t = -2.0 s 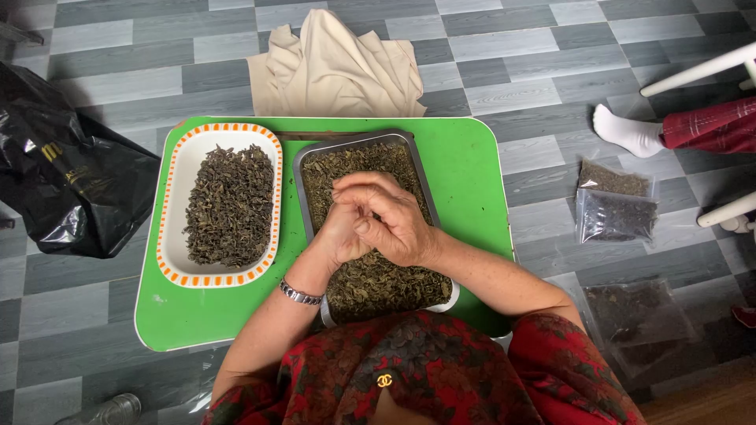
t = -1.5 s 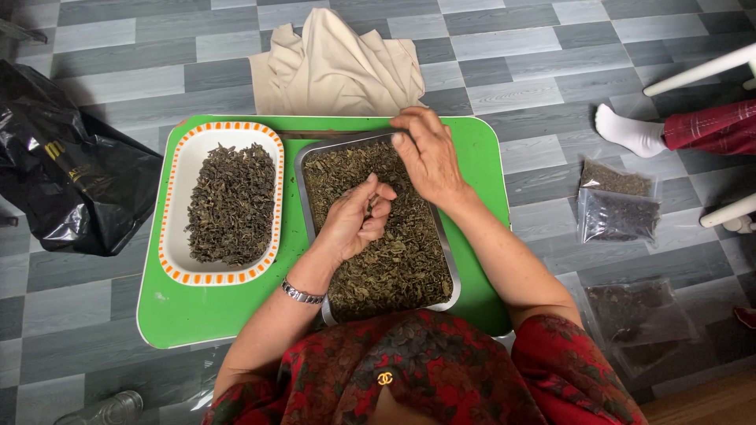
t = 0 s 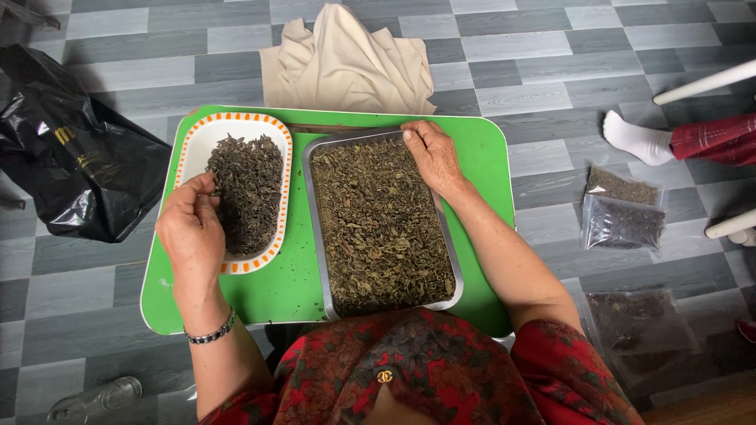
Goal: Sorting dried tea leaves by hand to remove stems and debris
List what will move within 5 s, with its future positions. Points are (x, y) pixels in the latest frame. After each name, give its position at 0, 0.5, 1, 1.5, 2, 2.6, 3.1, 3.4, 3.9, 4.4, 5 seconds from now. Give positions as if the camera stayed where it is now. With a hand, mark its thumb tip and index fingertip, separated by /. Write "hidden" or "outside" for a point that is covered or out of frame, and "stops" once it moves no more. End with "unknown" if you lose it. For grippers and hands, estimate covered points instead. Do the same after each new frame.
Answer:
left hand: (199, 195)/(212, 179) (234, 189)/(236, 177) (364, 175)/(364, 177) (386, 188)/(389, 180) (374, 183)/(379, 176) (374, 183)/(379, 177) (375, 181)/(380, 177) (374, 182)/(379, 178) (374, 183)/(379, 178) (377, 184)/(380, 178) (391, 177)/(380, 163)
right hand: (408, 130)/(401, 125) (410, 130)/(403, 125) (410, 128)/(402, 125) (407, 132)/(404, 127) (410, 182)/(398, 177) (402, 166)/(390, 168) (410, 154)/(403, 146) (396, 181)/(391, 181) (392, 189)/(394, 185) (388, 176)/(389, 178) (381, 158)/(386, 166)

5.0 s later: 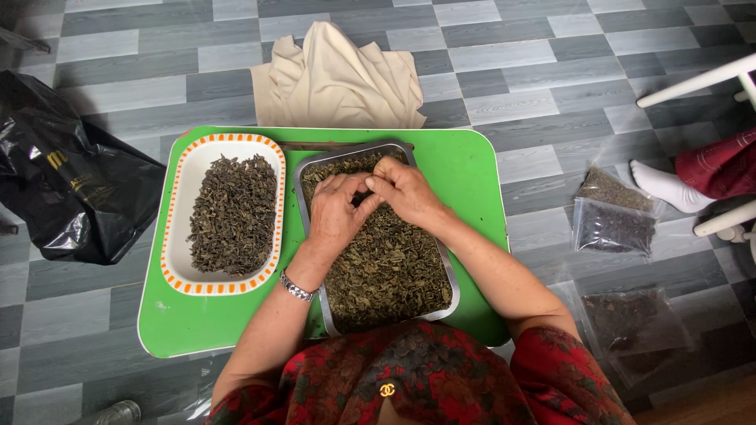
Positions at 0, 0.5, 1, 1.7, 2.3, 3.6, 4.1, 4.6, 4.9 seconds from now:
left hand: (382, 194)/(371, 180) (373, 183)/(372, 180) (373, 183)/(372, 183) (346, 168)/(356, 171) (337, 166)/(346, 169) (363, 182)/(365, 170) (365, 175)/(363, 168) (342, 168)/(340, 173) (333, 166)/(335, 167)
right hand: (372, 175)/(377, 183) (371, 172)/(377, 179) (371, 172)/(379, 181) (397, 164)/(388, 162) (404, 196)/(404, 194) (380, 175)/(377, 180) (376, 166)/(361, 168) (493, 115)/(488, 108) (403, 183)/(392, 182)

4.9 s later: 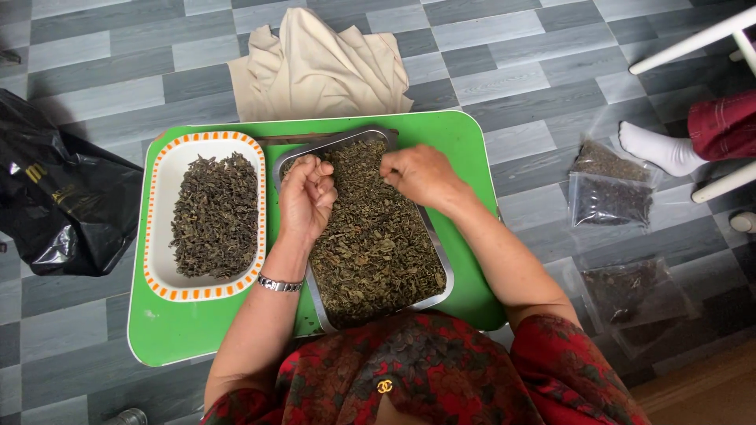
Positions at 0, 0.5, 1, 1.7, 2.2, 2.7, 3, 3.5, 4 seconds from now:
right hand: (386, 173)/(375, 172) (383, 180)/(377, 184) (384, 153)/(385, 157) (392, 155)/(382, 153) (393, 177)/(382, 178) (384, 191)/(370, 186) (379, 183)/(368, 185) (378, 169)/(374, 174) (379, 162)/(375, 164)

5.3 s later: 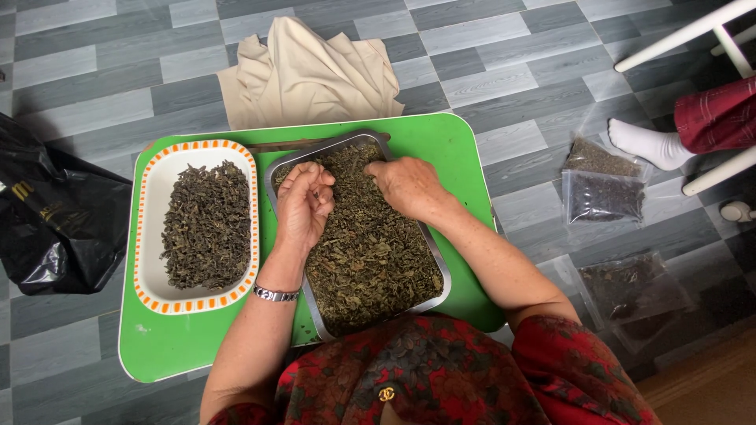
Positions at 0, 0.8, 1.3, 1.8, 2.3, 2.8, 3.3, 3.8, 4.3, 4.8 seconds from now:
right hand: (378, 179)/(370, 184) (372, 175)/(361, 178) (366, 188)/(353, 189) (365, 176)/(362, 176) (365, 176)/(364, 171) (372, 166)/(364, 160) (378, 161)/(365, 154) (345, 147)/(334, 136) (305, 194)/(284, 159) (386, 132)/(389, 114)

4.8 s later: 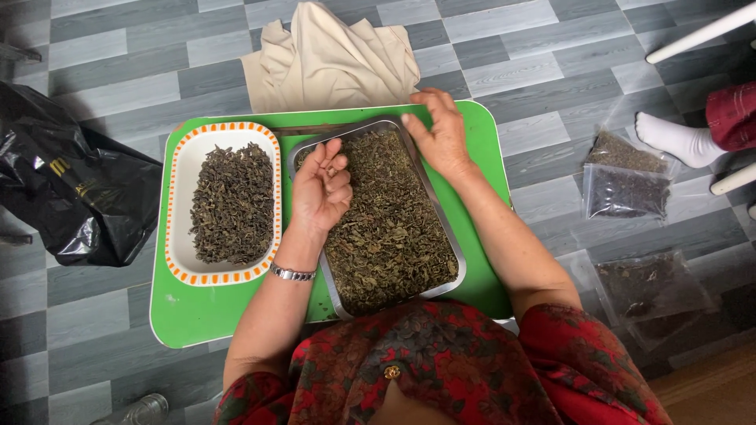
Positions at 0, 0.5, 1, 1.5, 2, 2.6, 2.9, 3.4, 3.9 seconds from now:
left hand: (321, 147)/(339, 140) (229, 149)/(236, 147) outside/(330, 406) unknown
right hand: (403, 117)/(407, 99) (389, 127)/(391, 107) (384, 132)/(383, 111) (377, 125)/(373, 107) (387, 123)/(384, 112) (387, 120)/(383, 109) (388, 119)/(386, 109) (390, 156)/(389, 161) (389, 153)/(388, 158)

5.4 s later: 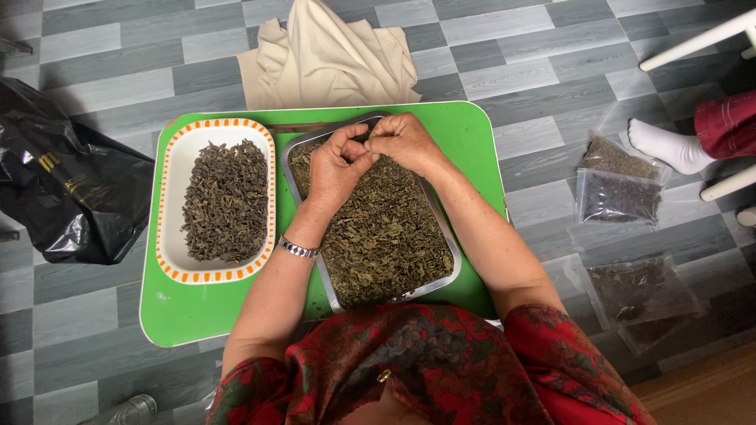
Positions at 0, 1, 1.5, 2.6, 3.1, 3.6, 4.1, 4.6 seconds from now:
left hand: (377, 156)/(368, 130) (337, 127)/(333, 113) (335, 125)/(334, 116) stops
right hand: (368, 144)/(368, 146) (374, 148)/(370, 152) (383, 139)/(370, 141) (368, 143)/(368, 141) (370, 133)/(364, 130) (374, 142)/(370, 140) (367, 117)/(361, 139) (368, 120)/(361, 135)

